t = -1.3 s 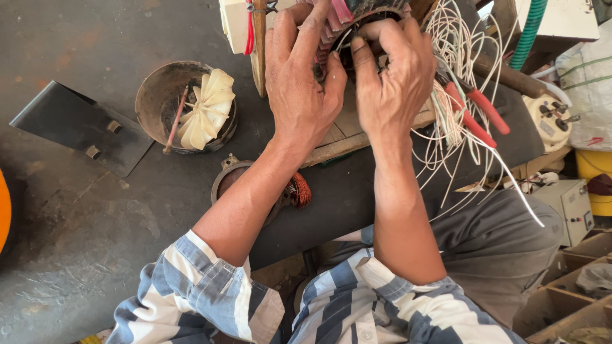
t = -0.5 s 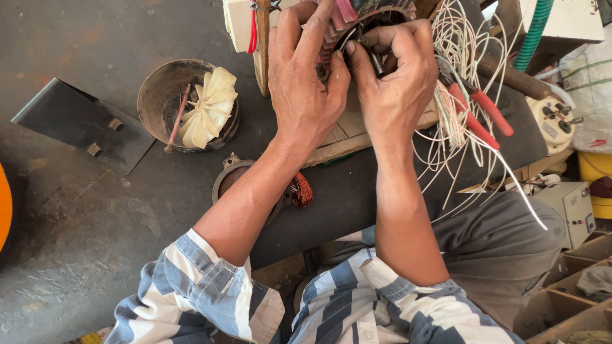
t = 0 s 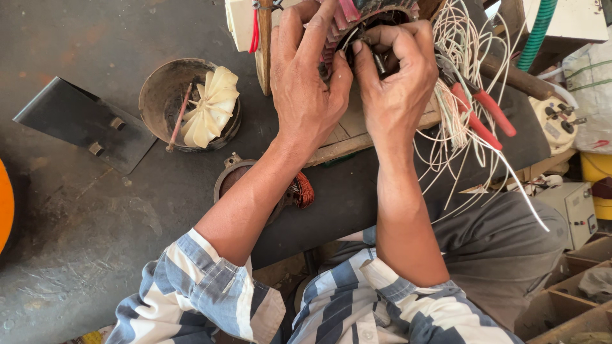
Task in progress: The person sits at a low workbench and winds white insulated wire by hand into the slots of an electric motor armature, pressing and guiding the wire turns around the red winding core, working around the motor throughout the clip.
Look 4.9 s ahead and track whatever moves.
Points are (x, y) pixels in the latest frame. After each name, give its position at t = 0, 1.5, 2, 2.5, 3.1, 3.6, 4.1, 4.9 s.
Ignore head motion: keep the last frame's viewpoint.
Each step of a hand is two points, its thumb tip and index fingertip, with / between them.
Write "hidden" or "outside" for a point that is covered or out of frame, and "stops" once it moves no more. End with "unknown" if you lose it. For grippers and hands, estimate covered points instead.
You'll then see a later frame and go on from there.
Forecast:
right hand: (358, 43)/(370, 37) (370, 42)/(375, 39) (363, 51)/(375, 47) (355, 51)/(371, 49) (358, 44)/(375, 45) (357, 40)/(374, 42) (362, 43)/(372, 40) (355, 47)/(373, 48)

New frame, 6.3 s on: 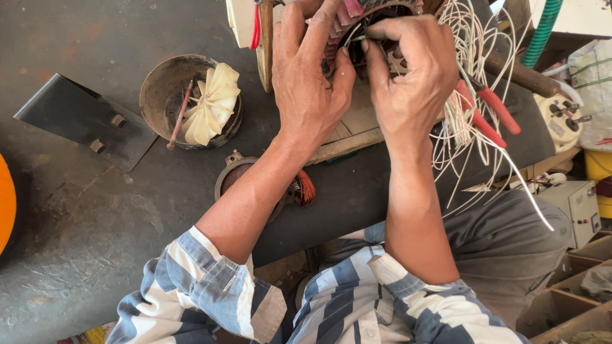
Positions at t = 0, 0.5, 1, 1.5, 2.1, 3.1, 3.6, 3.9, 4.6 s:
right hand: (371, 40)/(376, 35) (364, 41)/(377, 34) (362, 42)/(374, 38) (361, 38)/(374, 38) (355, 43)/(372, 46) (357, 45)/(372, 43) (354, 37)/(373, 40) (358, 38)/(377, 41) (356, 43)/(375, 40)

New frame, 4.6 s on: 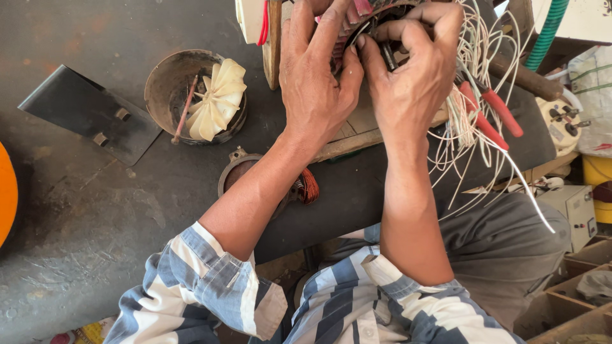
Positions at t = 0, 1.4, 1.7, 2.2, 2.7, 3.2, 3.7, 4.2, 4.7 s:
red finned electric motor: (377, 15) (376, 16) (376, 16) (376, 7) (377, 4) outside outside stops
short white insulated wire: (358, 33) (358, 34) (360, 35) (361, 37) (360, 41) stops
left hand: (348, 50)/(346, 3) (348, 49)/(345, 6) (352, 48)/(347, 1) (350, 55)/outside (344, 59)/outside (343, 64)/outside stops
right hand: (362, 43)/(382, 40) (363, 42)/(380, 38) (366, 40)/(383, 40) (360, 41)/(379, 43) (365, 47)/(381, 49) (358, 51)/(378, 49) (357, 48)/(379, 45) (376, 29)/(380, 43) (363, 47)/(382, 48)

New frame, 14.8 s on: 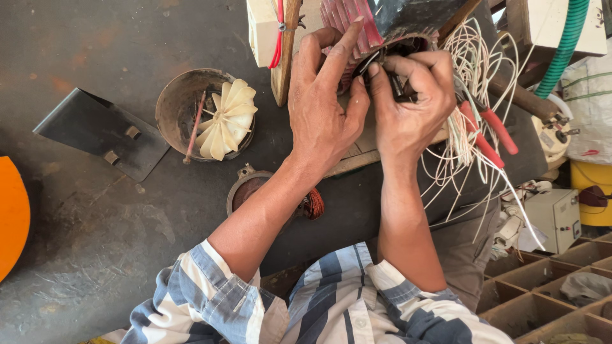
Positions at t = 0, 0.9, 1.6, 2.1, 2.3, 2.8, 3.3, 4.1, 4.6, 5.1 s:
red finned electric motor: (393, 24) (394, 23) (393, 24) (394, 24) (393, 24) (393, 25) (393, 24) (389, 33) (386, 38) (382, 39)
left hand: (355, 82)/(353, 28) (355, 81)/(354, 27) (355, 83)/(354, 27) (354, 82)/(354, 27) (355, 82)/(354, 28) (354, 82)/(353, 25) (355, 79)/(351, 19) (368, 63)/(346, 7) (362, 66)/(343, 9) (365, 60)/(341, 12)
right hand: (374, 65)/(387, 63) (369, 63)/(387, 62) (372, 64)/(387, 64) (375, 62)/(388, 62) (376, 62)/(389, 60) (372, 65)/(387, 66) (374, 65)/(388, 69) (380, 61)/(392, 62) (398, 60)/(403, 49) (385, 62)/(400, 50)

